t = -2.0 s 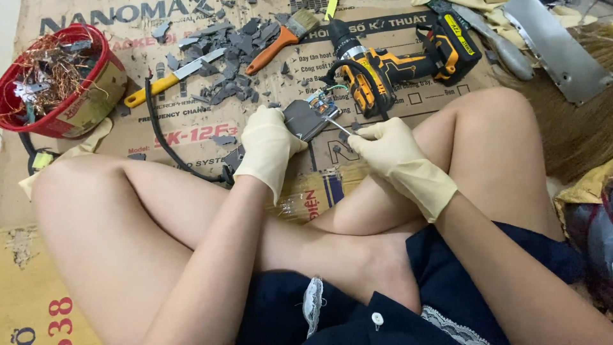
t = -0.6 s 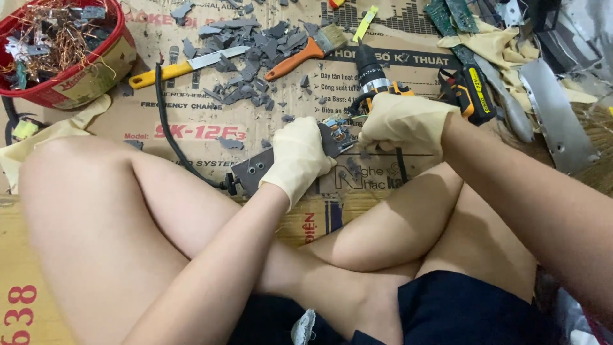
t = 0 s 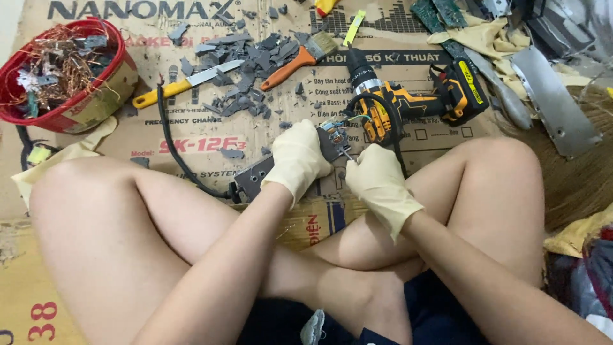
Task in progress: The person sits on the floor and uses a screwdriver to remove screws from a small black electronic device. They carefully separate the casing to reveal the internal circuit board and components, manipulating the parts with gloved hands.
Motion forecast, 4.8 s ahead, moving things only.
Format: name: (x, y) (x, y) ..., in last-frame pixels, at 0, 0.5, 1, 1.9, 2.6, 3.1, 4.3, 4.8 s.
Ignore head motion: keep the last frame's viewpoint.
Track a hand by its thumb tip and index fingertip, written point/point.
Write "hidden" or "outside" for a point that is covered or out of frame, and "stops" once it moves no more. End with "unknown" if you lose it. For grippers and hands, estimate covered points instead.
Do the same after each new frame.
screwdriver: (353, 162) (355, 167) (360, 135) (370, 154) (369, 140) (371, 151) (369, 138) (360, 156)
right hand: (353, 167)/(353, 174) (353, 172)/(353, 175) (365, 134)/(374, 140) (373, 161)/(374, 164) (374, 137)/(384, 145) (375, 153)/(380, 158) (380, 133)/(387, 144) (365, 158)/(369, 171)

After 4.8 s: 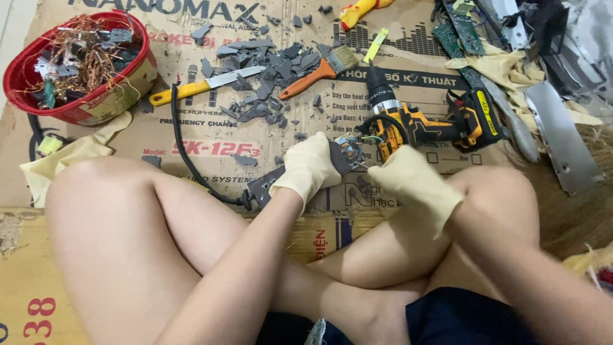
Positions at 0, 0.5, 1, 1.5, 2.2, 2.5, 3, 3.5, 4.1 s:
dark grey electronic device with cables: (306, 172) (306, 172) (307, 173) (311, 169) (310, 173) (308, 169) (283, 153) (277, 163) (279, 164)
screwdriver: (373, 170) (376, 168) (369, 174) (360, 165) (393, 165) (408, 164) (394, 185) (436, 164) (393, 180)
left hand: (334, 176)/(324, 153) (335, 177)/(325, 154) (341, 176)/(330, 152) (336, 175)/(323, 152) (339, 185)/(325, 155) (339, 182)/(325, 150) (315, 180)/(302, 141) (306, 188)/(290, 144) (317, 186)/(291, 143)
right hand: (378, 173)/(380, 186) (375, 174)/(384, 180) (361, 193)/(372, 199) (323, 213)/(336, 213) (388, 174)/(391, 181) (408, 164)/(407, 184) (398, 190)/(396, 207) (437, 159)/(423, 163) (390, 188)/(387, 183)

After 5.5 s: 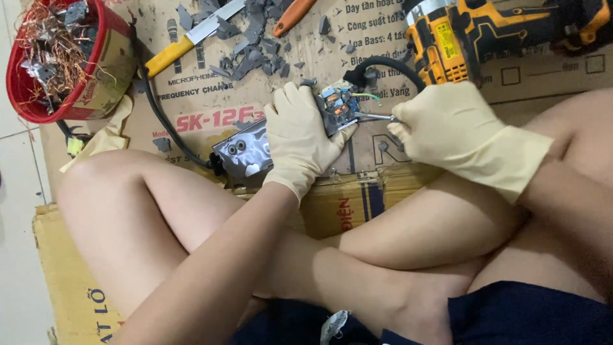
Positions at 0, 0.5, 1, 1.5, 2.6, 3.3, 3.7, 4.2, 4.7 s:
screwdriver: (393, 118) (391, 125) (380, 134) (379, 139) (376, 129) (390, 120) (400, 122) (401, 120) (398, 95)
right hand: (399, 126)/(402, 122) (394, 133)/(389, 125) (380, 140)/(380, 150) (371, 145)/(375, 142) (373, 138)/(382, 135) (386, 125)/(385, 135) (394, 131)/(394, 130) (400, 128)/(399, 121) (406, 97)/(413, 99)

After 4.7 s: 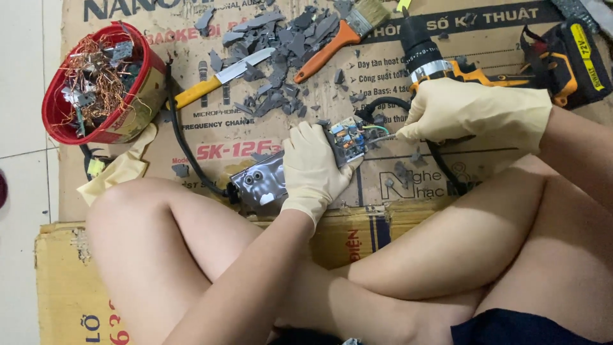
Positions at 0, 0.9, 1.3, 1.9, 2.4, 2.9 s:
screwdriver: (401, 134) (389, 137) (400, 129) (400, 128) (400, 126) (387, 134)
right hand: (408, 136)/(414, 138) (397, 133)/(409, 133) (407, 130)/(418, 128) (407, 134)/(414, 139) (406, 131)/(416, 139) (395, 133)/(418, 137)

